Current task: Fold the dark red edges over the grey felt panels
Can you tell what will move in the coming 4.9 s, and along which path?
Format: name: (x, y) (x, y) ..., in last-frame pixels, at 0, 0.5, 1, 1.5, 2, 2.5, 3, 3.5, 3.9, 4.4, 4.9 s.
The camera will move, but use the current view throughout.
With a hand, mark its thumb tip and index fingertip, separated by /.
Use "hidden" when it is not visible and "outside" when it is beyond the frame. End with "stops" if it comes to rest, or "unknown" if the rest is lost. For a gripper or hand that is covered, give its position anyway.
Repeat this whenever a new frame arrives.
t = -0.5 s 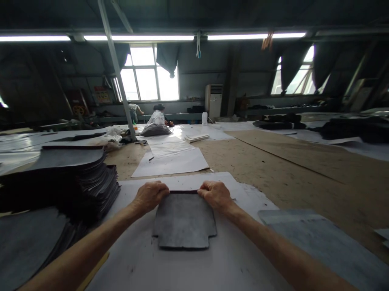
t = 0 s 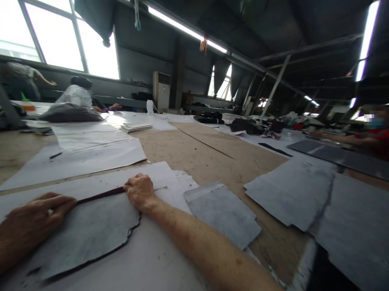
layered grey felt panel with dark red underside: (222, 213) (222, 213) (220, 208) (219, 208) (226, 210) (229, 203) (220, 204) (228, 221) (220, 215) (217, 222) (205, 227)
right hand: (124, 188)/(125, 187) (206, 234)/(207, 223) (218, 222)/(219, 233) (212, 226)/(212, 225) (229, 182)/(234, 189) (226, 169)/(234, 174) (211, 201)/(206, 197) (204, 244)/(191, 236) (201, 267)/(204, 260) (220, 193)/(215, 196) (212, 189)/(207, 196)

